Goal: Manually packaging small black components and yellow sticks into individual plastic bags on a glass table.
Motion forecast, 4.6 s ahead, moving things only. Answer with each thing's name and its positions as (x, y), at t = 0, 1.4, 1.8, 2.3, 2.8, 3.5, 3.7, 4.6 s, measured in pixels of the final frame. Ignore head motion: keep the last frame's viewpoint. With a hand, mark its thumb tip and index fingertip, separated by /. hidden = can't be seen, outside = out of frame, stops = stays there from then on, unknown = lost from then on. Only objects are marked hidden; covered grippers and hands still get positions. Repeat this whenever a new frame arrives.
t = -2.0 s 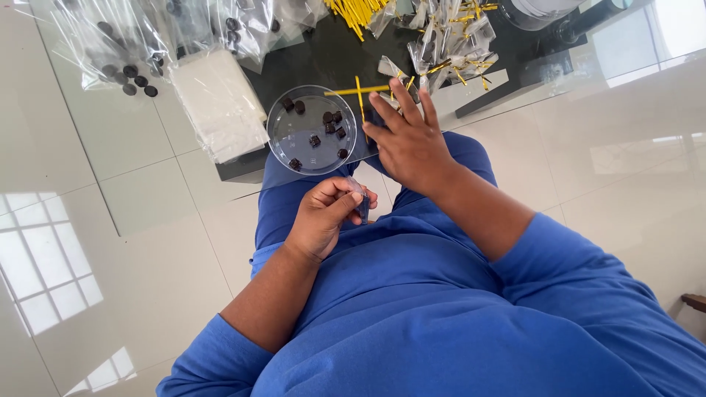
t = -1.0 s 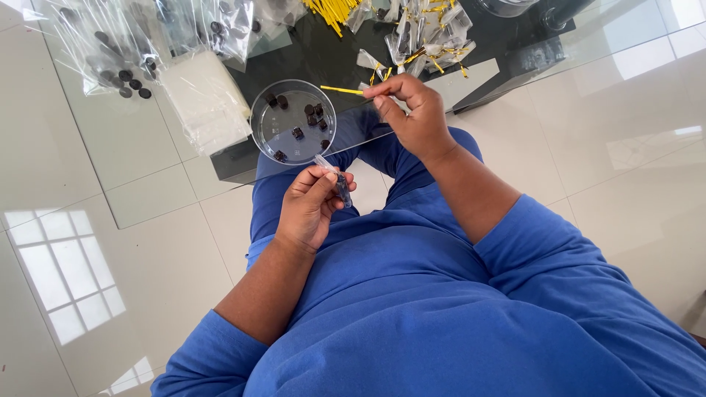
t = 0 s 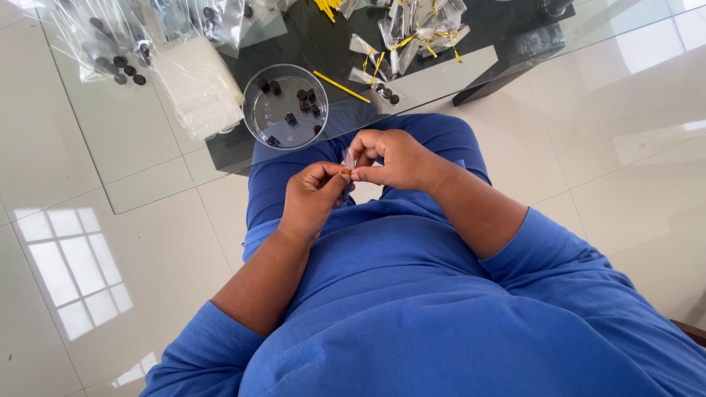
small clear bag of black pieces: (347, 174) (347, 180) (353, 216) (359, 188) (348, 180) (365, 187) (360, 168) (348, 142)
yellow twist tie: (345, 173) (332, 172) (349, 203) (354, 194) (351, 189) (346, 182) (350, 175) (355, 165)
left hand: (349, 174)/(350, 170) (346, 175)/(348, 169) (364, 215)/(360, 205) (357, 196)/(349, 156) (347, 177)/(357, 202) (343, 189)/(344, 186) (330, 169)/(326, 169) (335, 161)/(360, 173)
right hand: (350, 176)/(351, 164) (354, 174)/(346, 166) (364, 211)/(335, 193) (355, 192)/(356, 190) (350, 178)/(351, 175) (353, 198)/(355, 195) (347, 179)/(350, 175) (356, 162)/(358, 165)

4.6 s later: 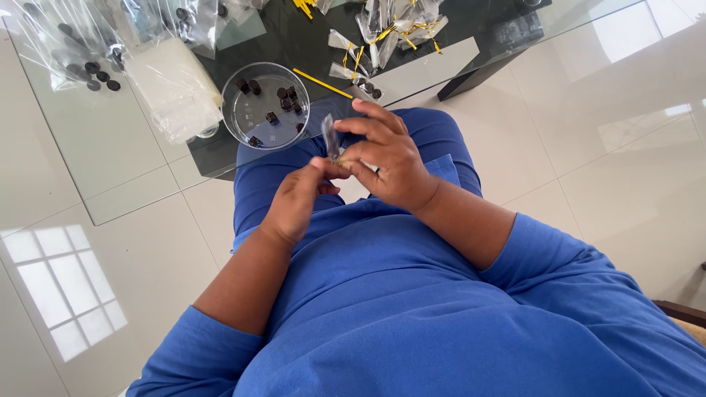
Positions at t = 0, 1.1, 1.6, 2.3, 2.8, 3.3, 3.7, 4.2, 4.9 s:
small clear bag of black pieces: (332, 141) (323, 157) (388, 5) hidden hidden hidden hidden hidden hidden
small clear bag of black pieces: hidden hidden hidden hidden (227, 2) (218, 35) (298, 124) (362, 177) (347, 172)
left hand: (321, 161)/(346, 172) (306, 157)/(328, 132) (329, 179)/(351, 181) (312, 173)/(332, 164) (302, 174)/(324, 164) (301, 174)/(320, 163) (309, 143)/(310, 143) (365, 178)/(369, 185) (349, 173)/(351, 176)
right hand: (341, 160)/(343, 164) (337, 164)/(340, 169) (412, 5)/(408, 13) (306, 24)/(298, 10) (218, 12)/outside (249, 21)/(254, 22) (331, 125)/(337, 119) (370, 172)/(364, 155) (355, 171)/(359, 167)

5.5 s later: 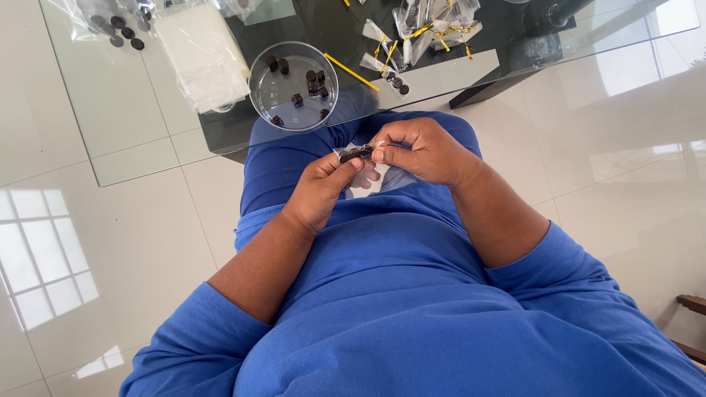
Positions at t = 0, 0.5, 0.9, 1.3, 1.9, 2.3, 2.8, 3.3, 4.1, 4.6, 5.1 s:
small clear bag of black pieces: (362, 159) (368, 164) (365, 159) (358, 158) (363, 159) (358, 160) (356, 152) (357, 156) (365, 148) (369, 159) (373, 143)
left hand: (366, 157)/(370, 163) (374, 168)/(376, 171) (358, 165)/(350, 131) (351, 162)/(350, 140) (354, 162)/(354, 151) (359, 170)/(357, 143) (354, 161)/(352, 144) (351, 164)/(354, 151) (350, 160)/(350, 143) (352, 164)/(356, 152) (358, 167)/(361, 155)
right hand: (371, 151)/(378, 159) (377, 161)/(371, 153) (377, 159)/(370, 154) (373, 157)/(363, 146) (368, 170)/(357, 153) (369, 166)/(362, 160) (374, 155)/(367, 143) (370, 161)/(364, 142) (370, 156)/(366, 140) (375, 158)/(370, 152) (391, 121)/(388, 114)

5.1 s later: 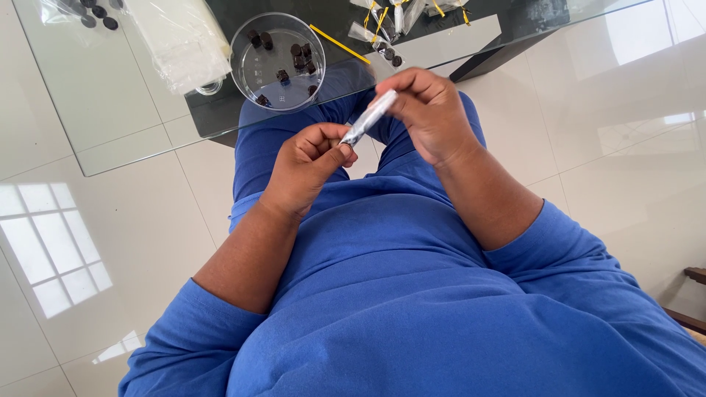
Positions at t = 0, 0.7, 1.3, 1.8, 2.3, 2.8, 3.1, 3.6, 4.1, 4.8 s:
small clear bag of black pieces: (364, 121) (353, 125) (355, 145) (359, 173) (356, 148) (324, 133) (311, 130) (310, 126) (343, 142) (358, 156)
yellow twist tie: (340, 44) (340, 44) (340, 44) (340, 44) (340, 44) (340, 44) (340, 44) (345, 72) (349, 141) (347, 155)
left hand: (349, 148)/(352, 134) (344, 135)/(344, 122) (350, 151)/(350, 152) (359, 176)/(357, 174) (349, 160)/(350, 156) (321, 136)/(327, 139) (308, 130)/(314, 132) (308, 127)/(313, 126) (339, 143)/(339, 140) (353, 164)/(354, 160)
right hand: (382, 97)/(379, 89) (349, 132)/(358, 129) (356, 156)/(360, 151) (352, 182)/(350, 169) (346, 153)/(351, 148) (342, 94)/(340, 61) (348, 93)/(353, 57) (361, 76)/(370, 88) (343, 150)/(351, 152) (355, 170)/(356, 163)

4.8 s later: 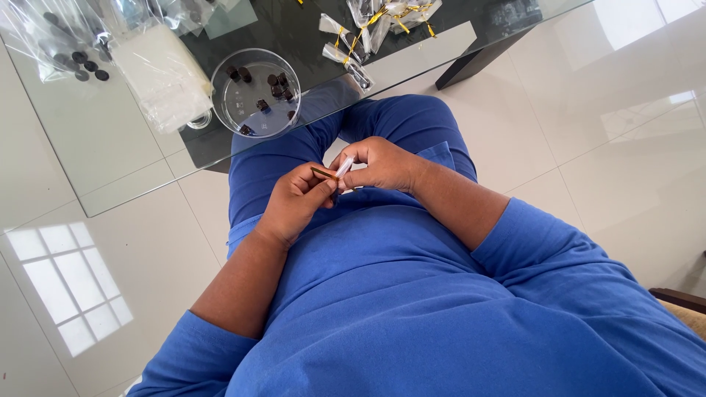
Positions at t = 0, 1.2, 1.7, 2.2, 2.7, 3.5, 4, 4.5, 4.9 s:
small clear bag of black pieces: (341, 174) (337, 184) (335, 191) (320, 161) (314, 150) (329, 152) (318, 155) (332, 156) (323, 148)
yellow twist tie: (327, 175) (314, 181) (323, 201) (302, 159) (310, 161) (325, 169) (321, 161) (317, 152) (313, 144)
left hand: (337, 182)/(338, 177) (329, 188)/(333, 183) (332, 199)/(329, 165) (297, 160)/(295, 158) (323, 172)/(318, 173) (308, 173)/(321, 162) (286, 156)/(320, 140) (320, 179)/(322, 146) (296, 160)/(303, 158)
right hand: (339, 188)/(339, 181) (335, 192)/(330, 178) (331, 200)/(320, 193) (311, 162)/(317, 161) (313, 156)/(320, 158) (333, 174)/(296, 154) (323, 154)/(333, 159) (319, 160)/(324, 155) (317, 143)/(328, 145)

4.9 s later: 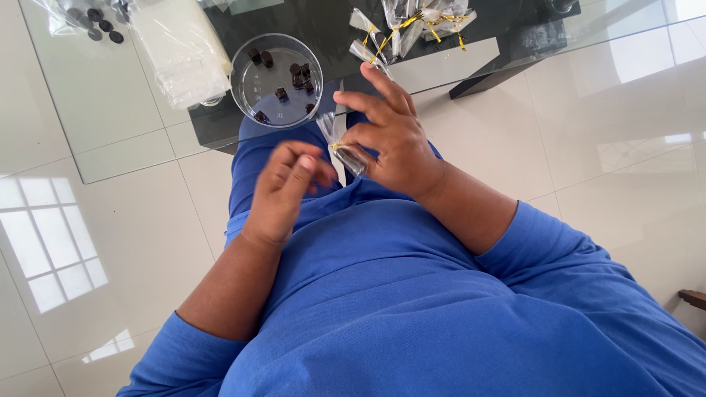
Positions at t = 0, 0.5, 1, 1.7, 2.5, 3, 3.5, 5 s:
small clear bag of black pieces: (341, 149) (332, 169) (338, 150) (331, 148) outside hidden hidden hidden
yellow twist tie: (336, 147) (333, 161) (339, 145) (337, 146) hidden hidden hidden hidden
left hand: (311, 157)/(317, 155) (319, 171)/(318, 147) (323, 173)/(347, 164) (317, 168)/(345, 172) (307, 160)/(335, 149) (326, 172)/(332, 157) (319, 170)/(326, 153) outside
right hand: (336, 143)/(346, 146) (333, 160)/(338, 161) (340, 145)/(347, 143) (341, 139)/(344, 149) (415, 4)/(418, 11) (392, 88)/(395, 94) (355, 179)/(354, 176) (395, 179)/(391, 173)

